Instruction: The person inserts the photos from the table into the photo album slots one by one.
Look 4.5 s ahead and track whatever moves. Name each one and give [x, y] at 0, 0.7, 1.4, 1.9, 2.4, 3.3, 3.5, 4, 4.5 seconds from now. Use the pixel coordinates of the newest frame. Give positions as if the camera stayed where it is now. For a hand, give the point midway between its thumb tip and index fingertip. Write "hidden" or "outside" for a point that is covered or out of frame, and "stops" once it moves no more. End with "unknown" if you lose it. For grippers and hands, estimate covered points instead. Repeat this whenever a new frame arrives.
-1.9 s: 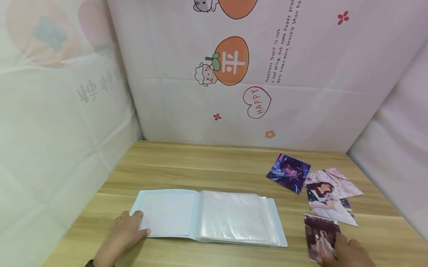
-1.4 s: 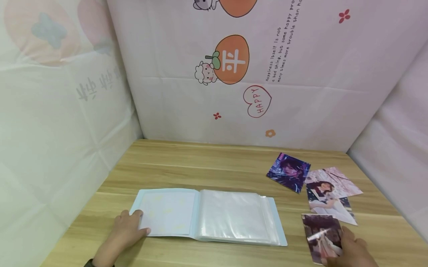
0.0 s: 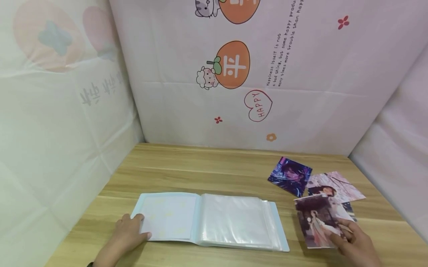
photo of woman in pale dress: [318, 222] [275, 215] [236, 220] [224, 224] [224, 217] [208, 216] [206, 215] [214, 213] [216, 211]
right hand: [333, 225] [292, 211] [250, 210] [237, 214] [237, 209] [230, 208] [231, 210] [238, 205] [238, 202]

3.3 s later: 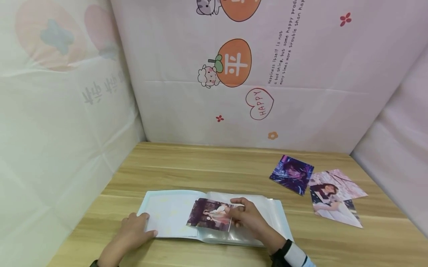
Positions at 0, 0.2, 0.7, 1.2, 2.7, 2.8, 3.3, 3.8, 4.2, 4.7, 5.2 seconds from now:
photo of woman in pale dress: [210, 214] [208, 213] [216, 211] [218, 209] [205, 218] [203, 218] [196, 219] [188, 218] [183, 218] [175, 217] [175, 216]
right hand: [232, 206] [233, 208] [240, 203] [240, 200] [228, 212] [226, 212] [220, 211] [213, 210] [210, 212] [202, 214] [209, 214]

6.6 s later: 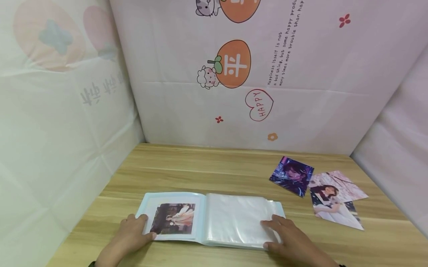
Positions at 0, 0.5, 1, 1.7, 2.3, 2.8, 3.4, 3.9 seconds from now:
purple neon portrait photo: [292, 177] [292, 177] [292, 177] [292, 177] [292, 177] [292, 176] [296, 182] [297, 184]
left hand: [156, 228] [160, 223] [200, 227] [209, 242] stops

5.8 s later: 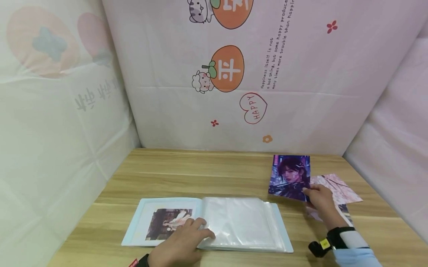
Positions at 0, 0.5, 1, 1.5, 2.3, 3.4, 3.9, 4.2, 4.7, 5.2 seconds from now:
purple neon portrait photo: [290, 177] [268, 185] [244, 204] [228, 216] [220, 227] [217, 231] [216, 229] [209, 216] [185, 204] [174, 196]
left hand: [210, 245] [211, 241] [208, 227] [205, 206] [204, 202] [202, 203] [200, 202] [188, 198] [164, 196] [154, 193]
right hand: [310, 189] [287, 200] [265, 218] [251, 230] [245, 239] [273, 233] stops

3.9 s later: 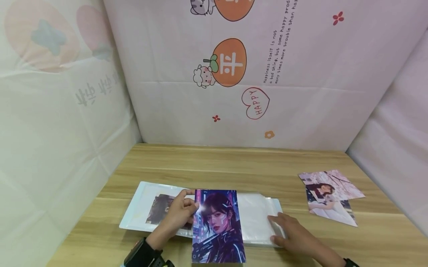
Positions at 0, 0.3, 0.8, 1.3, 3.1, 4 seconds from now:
purple neon portrait photo: [217, 225] [210, 212] [186, 200] [175, 192] [183, 203] [187, 206]
left hand: [201, 198] [190, 194] [165, 191] [155, 188] [159, 191] [163, 198]

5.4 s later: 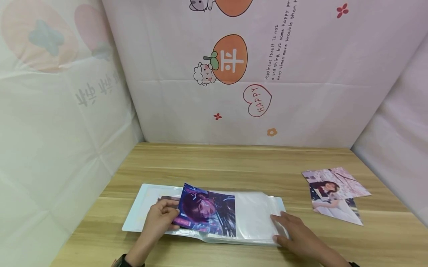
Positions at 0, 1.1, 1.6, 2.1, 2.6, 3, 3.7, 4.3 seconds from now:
purple neon portrait photo: [206, 211] [225, 213] [231, 213] [236, 213] [241, 212] [241, 212] [240, 212] [237, 220]
left hand: [183, 208] [201, 214] [208, 215] [214, 216] [218, 218] [218, 218] [229, 239] [221, 234]

